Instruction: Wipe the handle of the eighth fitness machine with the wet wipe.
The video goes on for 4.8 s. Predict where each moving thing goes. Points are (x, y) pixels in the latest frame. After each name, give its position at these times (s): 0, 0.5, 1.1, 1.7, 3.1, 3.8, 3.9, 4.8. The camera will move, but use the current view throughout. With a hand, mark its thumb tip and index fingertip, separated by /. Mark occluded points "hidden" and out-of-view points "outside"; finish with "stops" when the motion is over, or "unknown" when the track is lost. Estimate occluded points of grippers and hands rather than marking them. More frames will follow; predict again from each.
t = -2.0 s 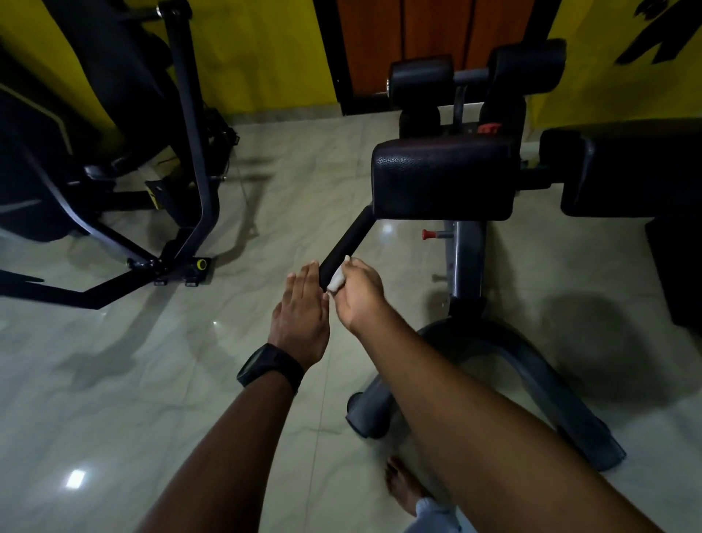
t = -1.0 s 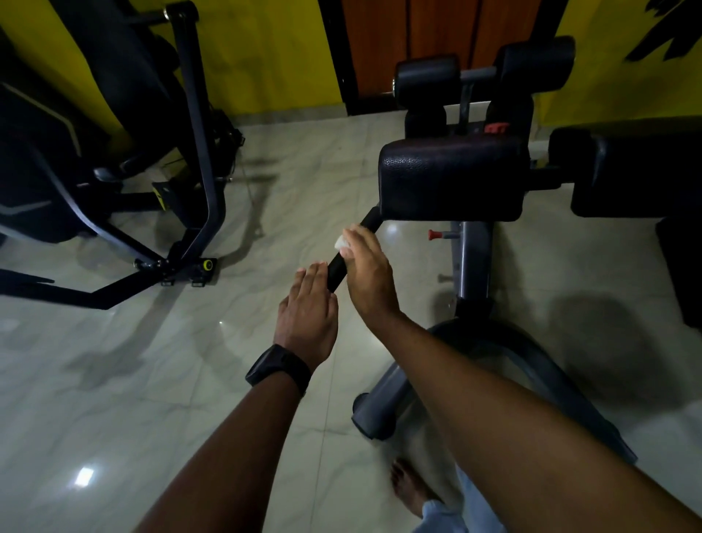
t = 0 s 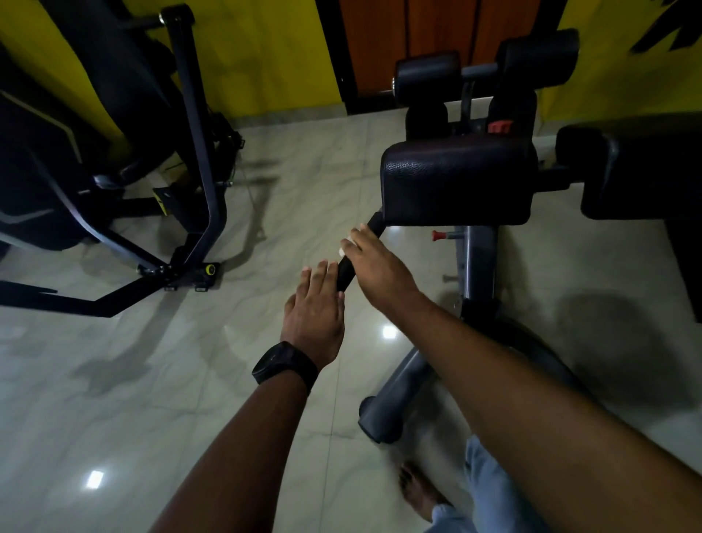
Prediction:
white wet wipe: (342, 251) (348, 243) (371, 239) (378, 237) (330, 256) (326, 263) (335, 266) (337, 251)
left hand: (338, 290)/(330, 260) (337, 290)/(329, 260) (338, 288)/(331, 259) (338, 289)/(330, 260) (334, 298)/(316, 269) (334, 300)/(315, 271) (332, 301)/(313, 274) (327, 307)/(315, 278)
right hand: (361, 258)/(348, 239) (362, 248)/(352, 231) (365, 254)/(371, 240) (373, 246)/(370, 240) (335, 268)/(330, 257) (337, 287)/(327, 265) (334, 296)/(335, 264) (342, 269)/(339, 244)

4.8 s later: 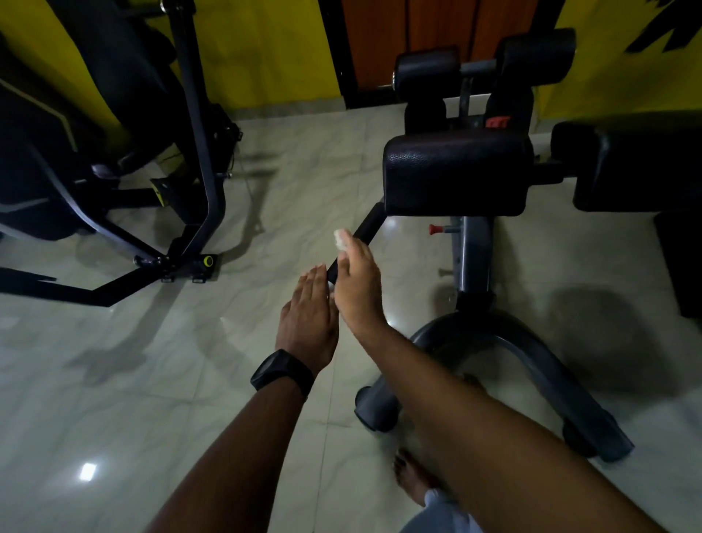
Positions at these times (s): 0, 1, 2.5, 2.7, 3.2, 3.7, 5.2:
white wet wipe: (341, 238) (334, 249) (358, 217) (354, 221) (368, 225) (381, 229) (374, 239)
left hand: (331, 293)/(319, 265) (335, 282)/(328, 260) (343, 269)/(339, 247) (344, 268)/(339, 245) (343, 264)/(341, 242) (346, 264)/(343, 242) (343, 273)/(340, 249)
right hand: (345, 256)/(343, 232) (340, 252)/(337, 254) (360, 238)/(362, 214) (374, 244)/(358, 215) (368, 236)/(358, 225) (378, 228)/(374, 223) (368, 243)/(358, 242)

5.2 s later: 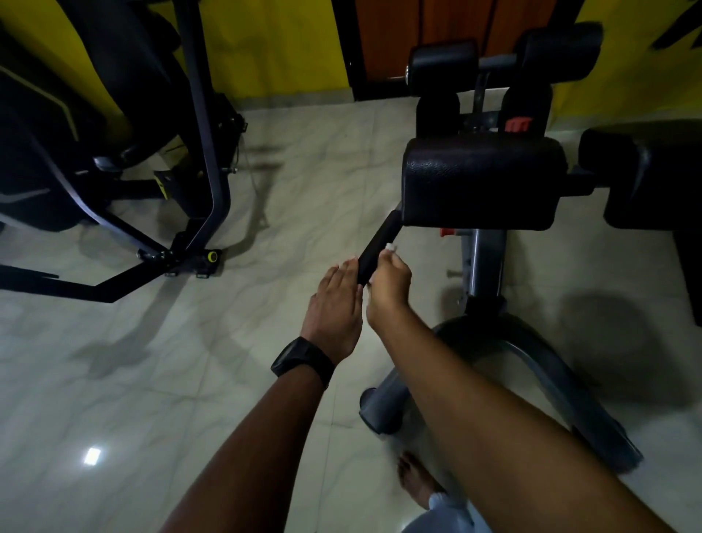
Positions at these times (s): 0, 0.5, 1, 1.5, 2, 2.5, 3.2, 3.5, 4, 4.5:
white wet wipe: (388, 249) (377, 265) (449, 228) outside outside outside outside outside outside hidden
left hand: (357, 286)/(353, 260) (343, 303)/(345, 268) (410, 278)/(407, 247) (694, 249)/outside outside outside outside outside outside outside
right hand: (382, 254)/(372, 251) (373, 269)/(363, 264) (450, 244)/(446, 236) outside outside outside outside outside outside outside

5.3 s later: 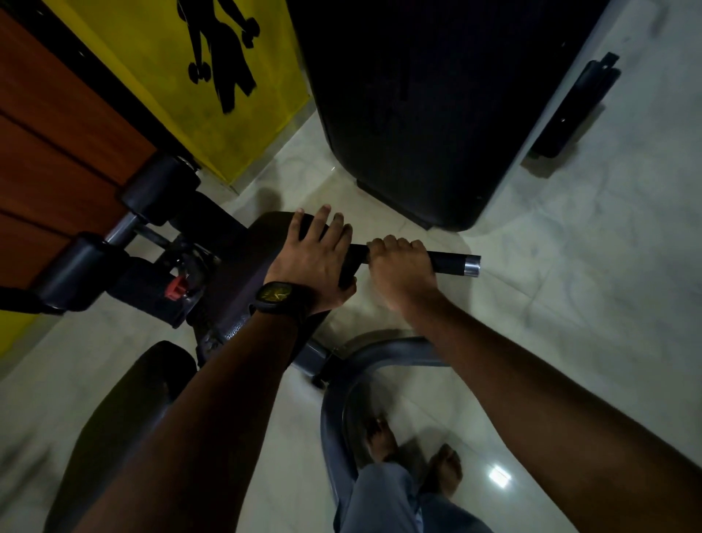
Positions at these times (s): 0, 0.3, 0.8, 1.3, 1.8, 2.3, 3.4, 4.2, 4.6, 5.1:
white wet wipe: hidden hidden (374, 247) (375, 251) (375, 255) hidden hidden (403, 240) (398, 255) hidden
right hand: (378, 264)/(385, 259) (381, 267)/(385, 252) (392, 283)/(388, 244) (377, 267)/(384, 249) (384, 272)/(389, 232) (370, 251)/(388, 252) (385, 264)/(397, 246) (414, 284)/(406, 240) (410, 274)/(412, 231) (404, 271)/(416, 245)

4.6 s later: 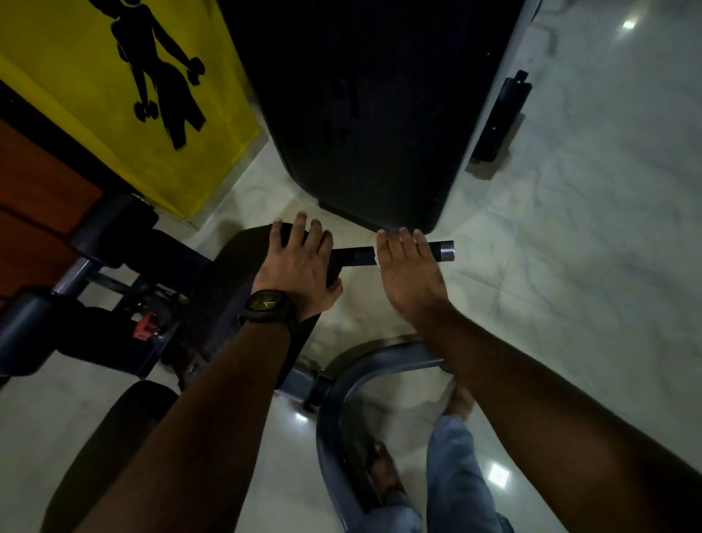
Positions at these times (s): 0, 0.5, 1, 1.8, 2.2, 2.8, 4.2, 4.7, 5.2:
white wet wipe: (377, 254) hidden hidden hidden hidden (391, 250) hidden (372, 246) (371, 236)
right hand: (391, 270)/(386, 229) (385, 268)/(392, 243) (382, 260)/(395, 231) (386, 261)/(413, 242) (402, 254)/(417, 257) (377, 270)/(403, 241) (383, 273)/(370, 236) (392, 290)/(380, 252) (375, 286)/(365, 243)

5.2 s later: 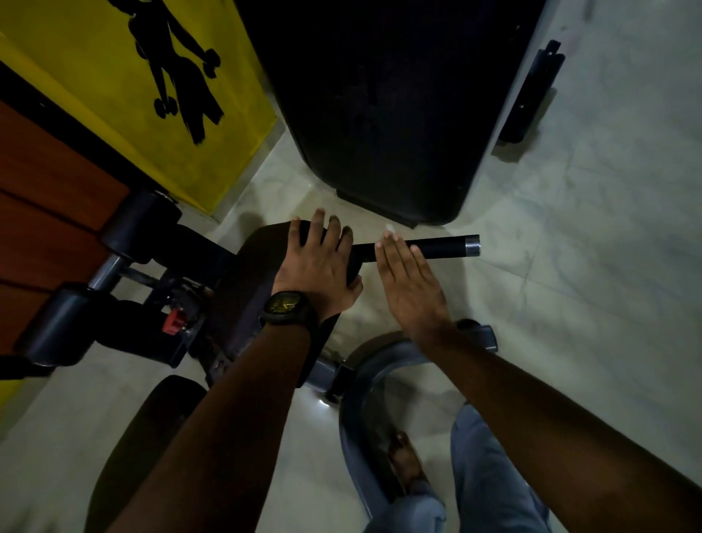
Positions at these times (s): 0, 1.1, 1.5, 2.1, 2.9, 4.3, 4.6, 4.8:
white wet wipe: (391, 231) hidden hidden (380, 253) hidden (409, 245) stops
right hand: (395, 282)/(385, 238) (365, 254)/(366, 246) (379, 272)/(371, 237) (396, 273)/(388, 237) (404, 258)/(406, 236) (409, 256)/(418, 237) (434, 270)/(426, 226) (437, 280)/(432, 234)

